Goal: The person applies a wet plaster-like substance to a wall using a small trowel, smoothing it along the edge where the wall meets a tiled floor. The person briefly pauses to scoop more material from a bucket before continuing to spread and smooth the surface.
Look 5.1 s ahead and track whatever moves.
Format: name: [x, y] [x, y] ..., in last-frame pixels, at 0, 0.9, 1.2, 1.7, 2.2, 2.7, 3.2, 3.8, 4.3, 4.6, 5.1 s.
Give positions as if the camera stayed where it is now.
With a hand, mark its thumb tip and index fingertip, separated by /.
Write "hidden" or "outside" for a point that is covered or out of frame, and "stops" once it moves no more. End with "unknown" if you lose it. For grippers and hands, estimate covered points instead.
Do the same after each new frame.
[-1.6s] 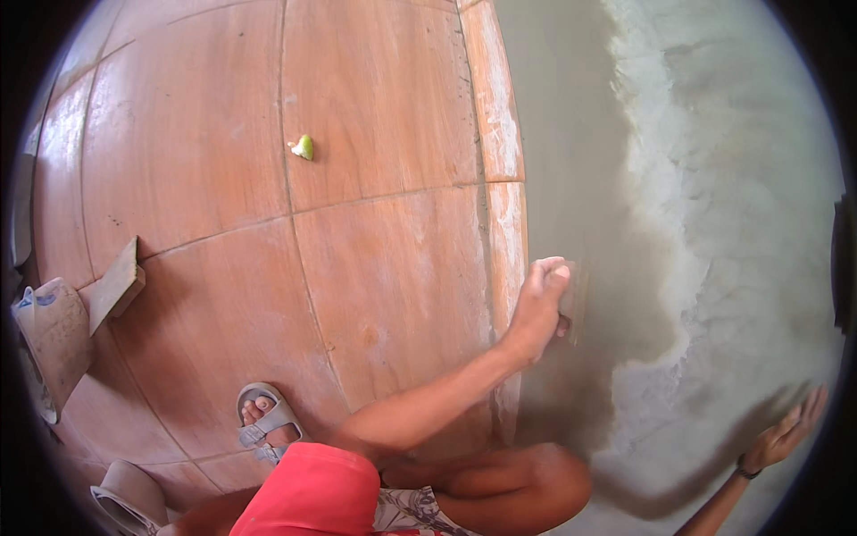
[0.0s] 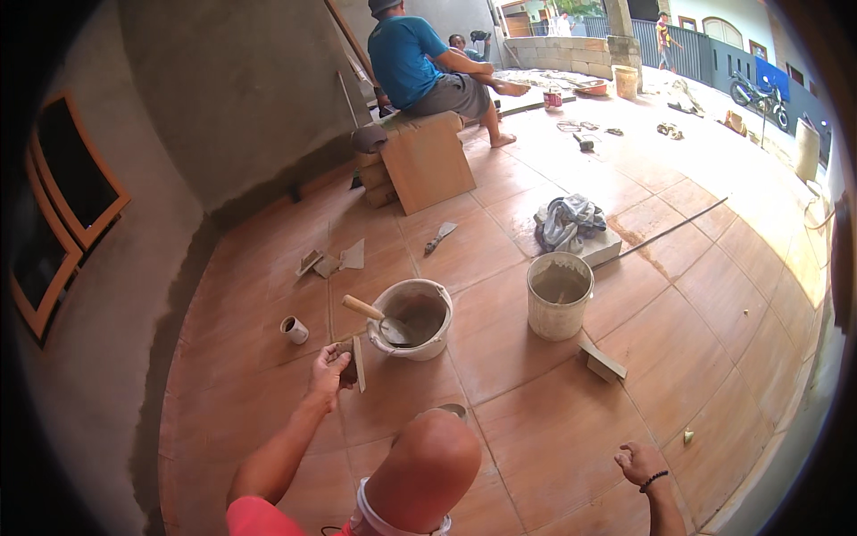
small rectangular plastering float: [354, 363] [347, 356] [350, 352] [354, 355] [359, 356] [357, 361] [372, 357] [394, 366] [397, 366] [396, 360] [421, 340]
white mortar bucket with string on its handle: [411, 319] [412, 325] [419, 324] [460, 345] stops
wooden-handled mason's trowel: [379, 320] [379, 320] [384, 318] [421, 331] [436, 326] [451, 320] [453, 323] [454, 342] [454, 339] [462, 335] [473, 320]
left hand: [348, 354]/[343, 346] [333, 350]/[341, 344] [335, 346]/[340, 341] [339, 348]/[346, 344] [343, 348]/[351, 345] [341, 352]/[349, 349] [357, 348]/[367, 345] [380, 355]/[392, 353] [385, 357]/[398, 354] [386, 355]/[400, 351] [407, 336]/[426, 333]
right hand: [617, 457]/[623, 450] [447, 330]/[464, 331] [452, 338]/[454, 332] [500, 369]/[503, 365] [404, 327]/[385, 302] [466, 324]/[468, 327] [483, 336]/[487, 340] [474, 351]/[479, 356] [483, 340]/[494, 349] [512, 333]/[509, 343] [502, 366]/[500, 347]

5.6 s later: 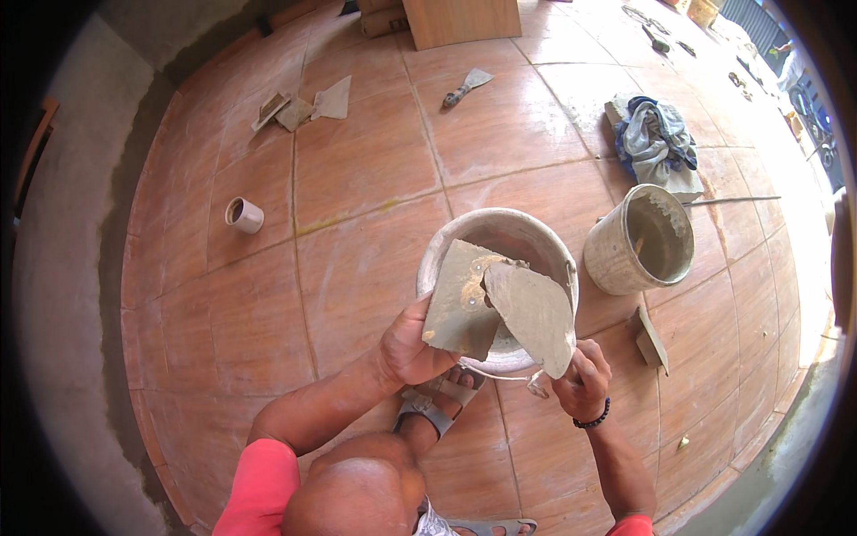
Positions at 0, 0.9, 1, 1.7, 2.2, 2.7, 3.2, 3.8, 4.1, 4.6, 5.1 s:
small rectangular plastering float: [463, 299] [447, 297] [433, 290] [479, 319] [666, 405] [685, 518] [641, 535] outside outside outside outside
wooden-handled mason's trowel: [538, 322] [551, 347] [546, 332] [531, 339] [531, 339] [531, 339] [531, 339] hidden hidden hidden hidden
left hand: [437, 288]/[481, 290] [400, 286]/[452, 275] [385, 278]/[438, 266] [472, 341]/[503, 269] [672, 418]/[692, 361] [695, 510]/[698, 505] [650, 527]/[653, 523] [650, 535]/[651, 529] outside/[652, 535] outside [659, 535]/[661, 528]
right hand: [551, 369]/[565, 345] [581, 379]/[585, 363] [584, 384]/[587, 358] [587, 444]/[596, 415] outside unknown

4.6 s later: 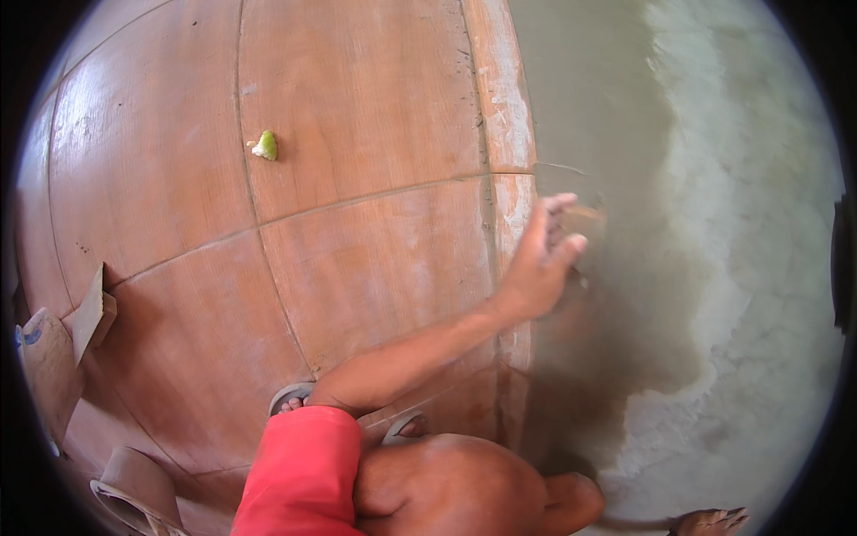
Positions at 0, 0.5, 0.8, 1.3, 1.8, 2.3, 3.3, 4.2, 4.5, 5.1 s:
small rectangular plastering float: [578, 234] [526, 183] [583, 202] [524, 148] [573, 156] [507, 127] [508, 100] [511, 209] [516, 214] [613, 262]
left hand: [581, 239]/[567, 199] [525, 172]/[512, 151] [580, 199]/[560, 162] [512, 135]/[506, 119] [575, 148]/[551, 123] [499, 113]/[486, 100] [496, 84]/[495, 77] [499, 194]/[495, 177] [509, 207]/[502, 186] [610, 274]/[589, 231]

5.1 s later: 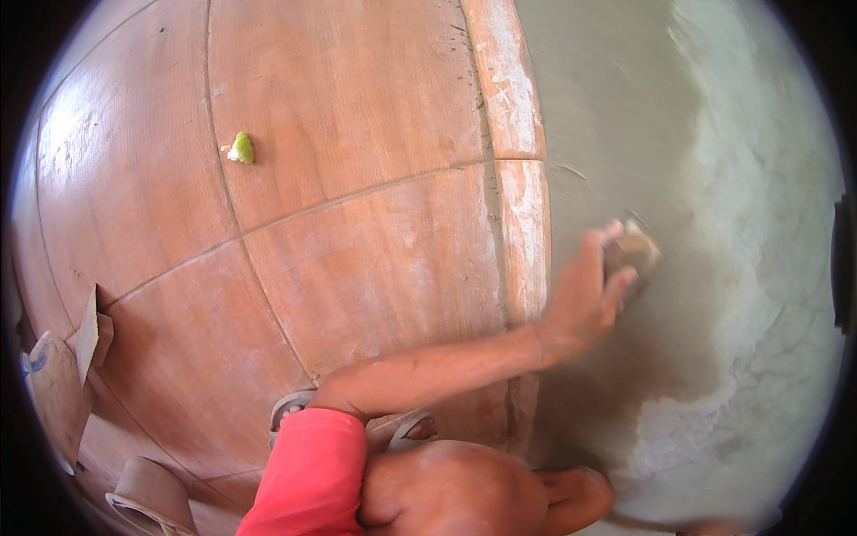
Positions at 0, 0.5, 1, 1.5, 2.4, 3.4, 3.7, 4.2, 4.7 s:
small rectangular plastering float: [632, 260] [531, 182] [613, 270] [530, 229] [538, 214] [561, 161] [649, 245] [592, 148] [500, 71]
left hand: [629, 274]/[606, 225] [526, 169]/[510, 145] [608, 278]/[597, 230] [524, 226]/[512, 201] [535, 212]/[518, 185] [556, 150]/[538, 122] [639, 242]/[625, 185] [583, 138]/[561, 104] [479, 49]/[480, 42]

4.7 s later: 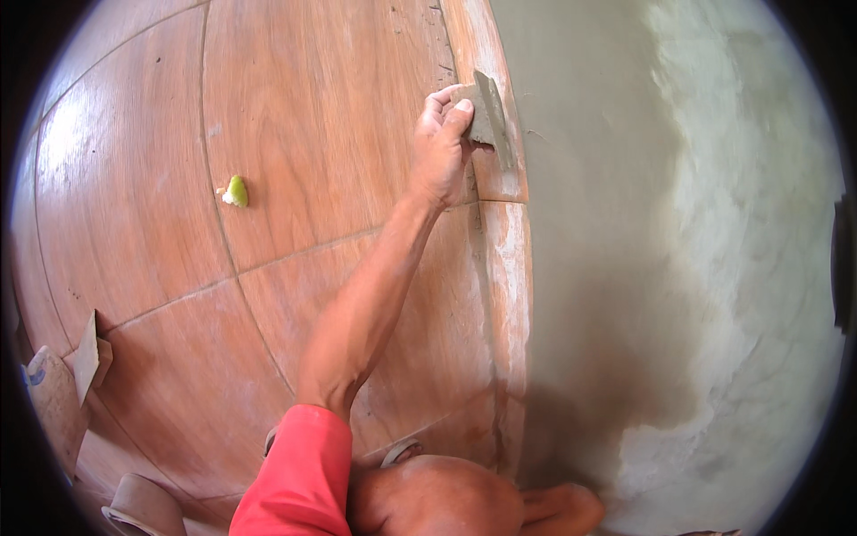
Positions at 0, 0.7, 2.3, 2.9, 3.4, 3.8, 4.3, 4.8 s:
small rectangular plastering float: [487, 118] [531, 97] [502, 99] [505, 85] [647, 131] [516, 162] [494, 55] [676, 174]
left hand: [467, 97]/[469, 87] [522, 78]/[502, 62] [488, 79]/[477, 68] [498, 66]/[484, 57] [631, 122]/[611, 87] [513, 141]/[511, 122] [483, 32]/[472, 29] [663, 152]/[648, 112]

